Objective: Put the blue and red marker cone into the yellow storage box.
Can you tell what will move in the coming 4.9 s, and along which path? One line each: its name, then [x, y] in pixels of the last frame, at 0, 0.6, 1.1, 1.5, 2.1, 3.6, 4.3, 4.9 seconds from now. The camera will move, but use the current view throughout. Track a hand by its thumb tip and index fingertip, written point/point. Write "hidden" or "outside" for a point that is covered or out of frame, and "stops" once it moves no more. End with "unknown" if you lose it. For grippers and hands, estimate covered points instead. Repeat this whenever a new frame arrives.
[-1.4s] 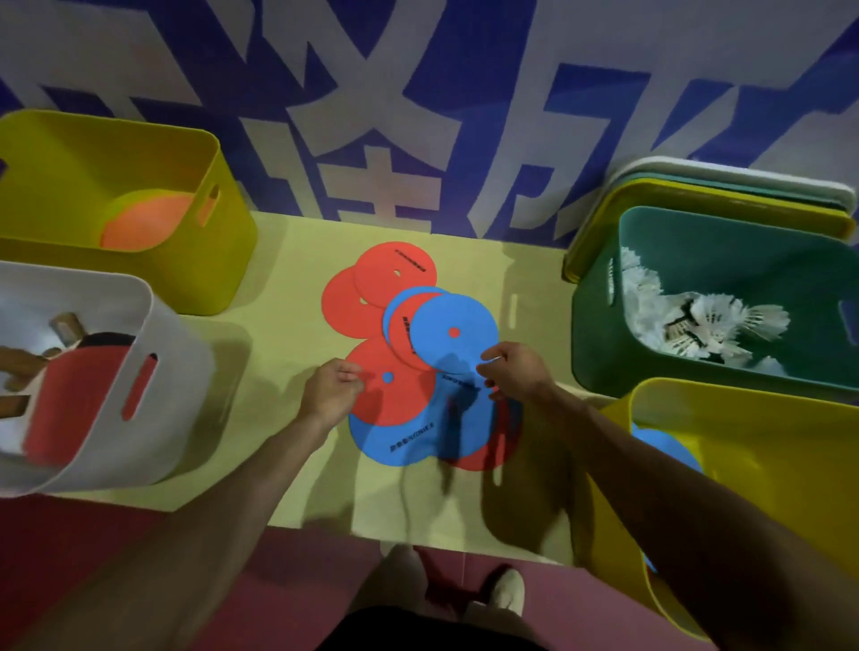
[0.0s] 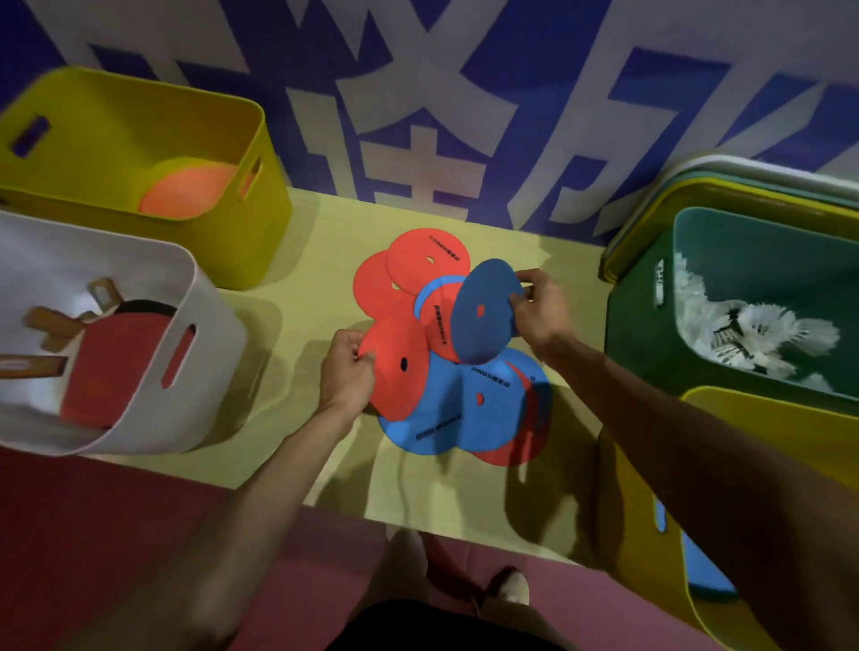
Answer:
red flat marker disc: [396, 365] [607, 370] [797, 522] [733, 498] [695, 466] stops
blue flat marker disc: [483, 310] [719, 328] outside [851, 551] [783, 511] [760, 488] stops
blue flat marker disc: [438, 389] [438, 389] [438, 389] [438, 389] [438, 389] [438, 389] [417, 359] [415, 373]
red flat marker disc: [439, 319] [439, 319] [439, 319] [439, 319] [439, 319] [439, 319] [464, 321] [466, 311]
left hand: [369, 351]/[371, 339] [556, 373]/[544, 336] [784, 508]/[807, 473] [713, 489]/[727, 465] [759, 470]/[784, 462] [393, 387]/[391, 361] [415, 374]/[388, 344] [387, 376]/[382, 354]
right hand: [516, 295]/[513, 279] [841, 312]/[817, 289] outside outside [850, 491]/[817, 469] [512, 363]/[521, 348] [463, 344]/[515, 339] [496, 329]/[507, 312]

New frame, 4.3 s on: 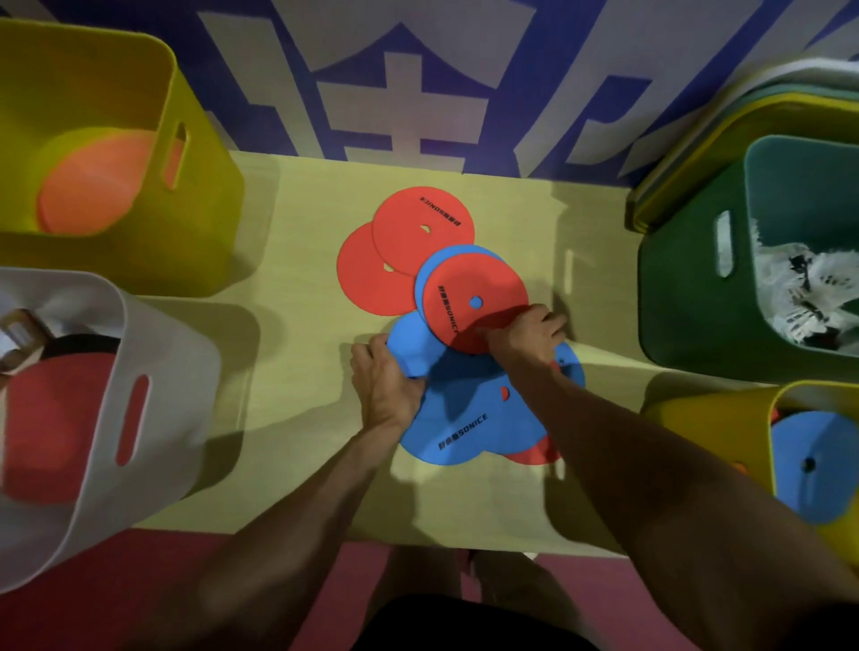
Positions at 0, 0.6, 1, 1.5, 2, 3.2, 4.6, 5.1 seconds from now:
blue flat marker disc: [427, 356] [430, 381] [456, 404] [857, 512] outside [802, 474] stops
red flat marker disc: [475, 302] [480, 298] [525, 303] outside outside [826, 542] stops
blue flat marker disc: [447, 427] [447, 427] [447, 427] [447, 427] [447, 427] [447, 427] [447, 427] [446, 409]
blue flat marker disc: [432, 266] [432, 266] [432, 266] [432, 266] [432, 266] [432, 266] [432, 266] [465, 297]
left hand: [427, 376]/[390, 342] [397, 389]/[387, 363] [423, 410]/[397, 390] [794, 510]/[818, 466] outside outside [420, 398]/[406, 382] [421, 407]/[413, 390]
right hand: [478, 331]/[536, 316] [519, 316]/[530, 294] [588, 281]/[573, 254] outside outside outside [533, 369]/[532, 351] [500, 328]/[521, 310]

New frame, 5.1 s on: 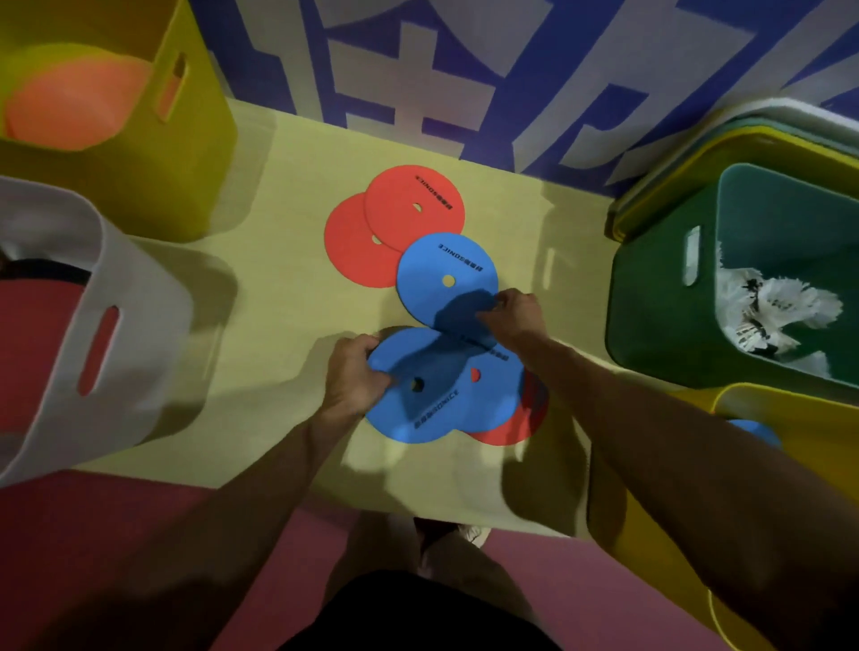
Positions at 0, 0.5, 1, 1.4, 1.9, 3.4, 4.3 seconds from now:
blue flat marker disc: [417, 384] [351, 384] [396, 375] [618, 408] [753, 498] [668, 465] [668, 465]
blue flat marker disc: [447, 281] [435, 278] [486, 264] [754, 382] [815, 493] [717, 474] [717, 474]
left hand: [393, 380]/[388, 363] [321, 387]/[309, 374] [372, 392]/[350, 380] [604, 439]/[595, 416] [799, 498]/[804, 477] [550, 397]/[567, 371] [444, 383]/[432, 352]
right hand: [478, 313]/[499, 299] [456, 304]/[483, 297] [559, 268]/[550, 245] outside outside [704, 363]/[667, 342] [547, 375]/[541, 359]

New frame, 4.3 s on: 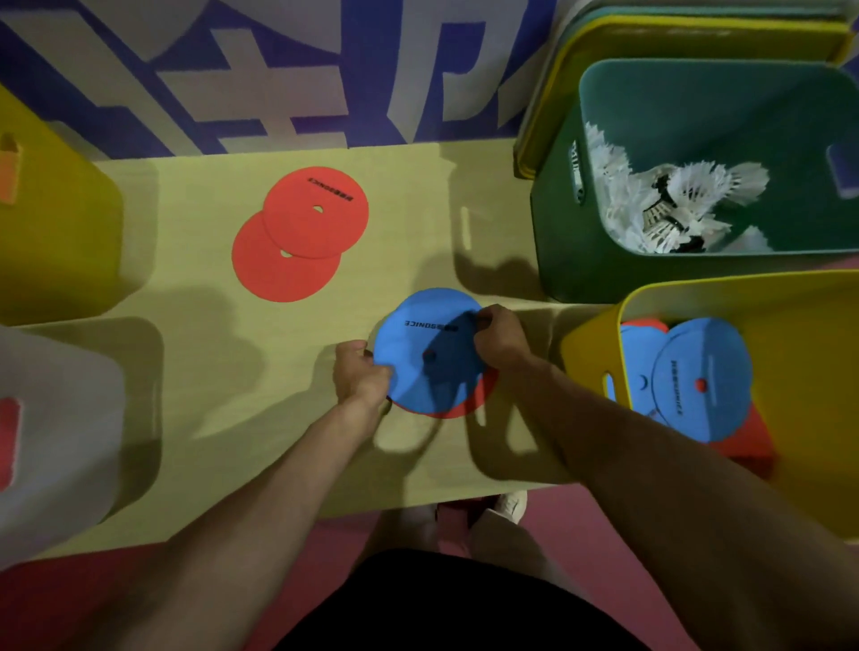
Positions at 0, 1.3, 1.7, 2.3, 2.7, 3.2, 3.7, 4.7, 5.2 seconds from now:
blue flat marker disc: [429, 354] [363, 346] [695, 346] [732, 419] [707, 423] [678, 455] stops
red flat marker disc: hidden [497, 327] [749, 340] [848, 359] [782, 376] [680, 389] [688, 383] stops
blue flat marker disc: [452, 356] [452, 356] [452, 356] [452, 356] [452, 356] [452, 356] [452, 356] [435, 341] [435, 300]
left hand: [388, 371]/[370, 344] [347, 396]/[323, 364] [622, 403]/[631, 349] [717, 408]/[718, 385] [717, 415]/[677, 365] [723, 382]/[761, 368] [625, 346]/[654, 319] [362, 392]/[368, 379] [390, 376]/[393, 366]
right hand: [487, 333]/[481, 319] [538, 260]/[539, 260] [837, 282]/[835, 302] outside outside [783, 354]/[761, 354] [752, 274]/[728, 266] [451, 336]/[484, 302] [474, 288]/[478, 262]

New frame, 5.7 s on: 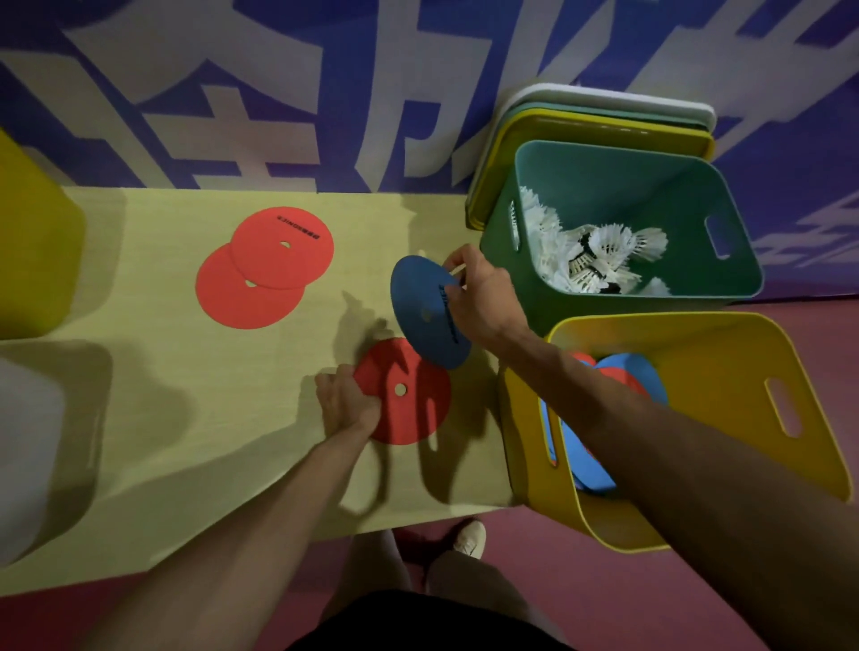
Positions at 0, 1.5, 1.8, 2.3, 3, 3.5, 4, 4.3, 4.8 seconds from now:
blue flat marker disc: [429, 311] [806, 438] [809, 439] [736, 453] [712, 462] stops
red flat marker disc: [400, 391] [659, 397] [613, 407] [575, 417] stops
left hand: [369, 393]/[358, 375] [623, 396]/[637, 380] [593, 413]/[600, 397] [608, 386]/[591, 359] [577, 361]/[592, 340] [266, 351]/[277, 340] [230, 297]/[195, 297] [256, 298]/[191, 289] [229, 296]/[223, 283]
right hand: [451, 287]/[448, 267] [779, 380]/[740, 367] [785, 376]/[756, 366] [721, 392]/[687, 387] [655, 346]/[643, 346] [386, 310]/[381, 310] [320, 268]/[343, 265] [278, 263]/[344, 246] [323, 265]/[342, 252]

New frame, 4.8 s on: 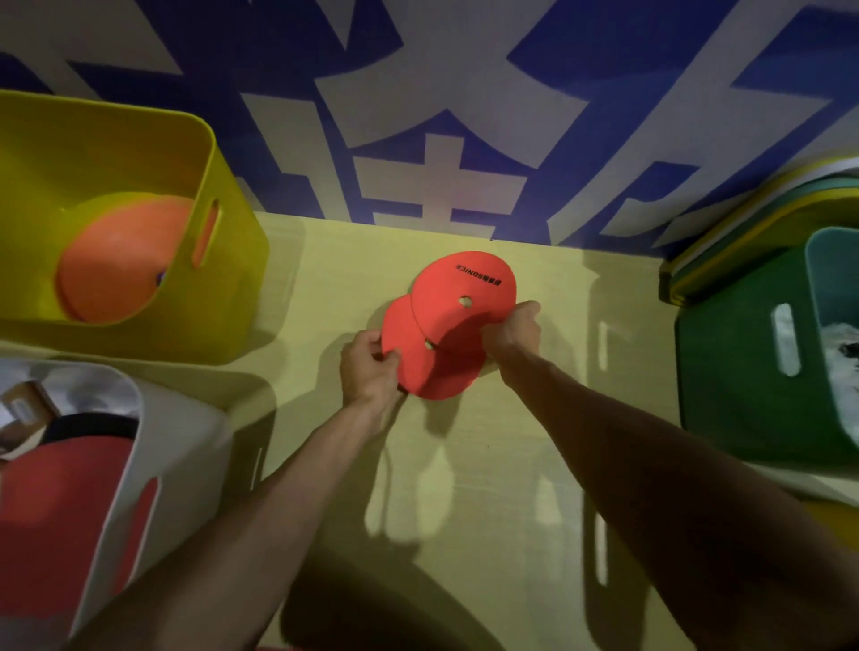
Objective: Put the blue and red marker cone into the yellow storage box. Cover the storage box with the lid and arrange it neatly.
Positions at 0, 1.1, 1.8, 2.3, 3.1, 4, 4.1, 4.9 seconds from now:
red flat marker disc: [427, 350] outside [771, 556] [763, 555] [730, 531] stops
red flat marker disc: [464, 301] outside outside outside outside outside outside hidden
left hand: [395, 353]/[391, 338] outside outside outside outside outside outside outside
right hand: [495, 331]/[515, 316] outside outside outside outside outside outside outside

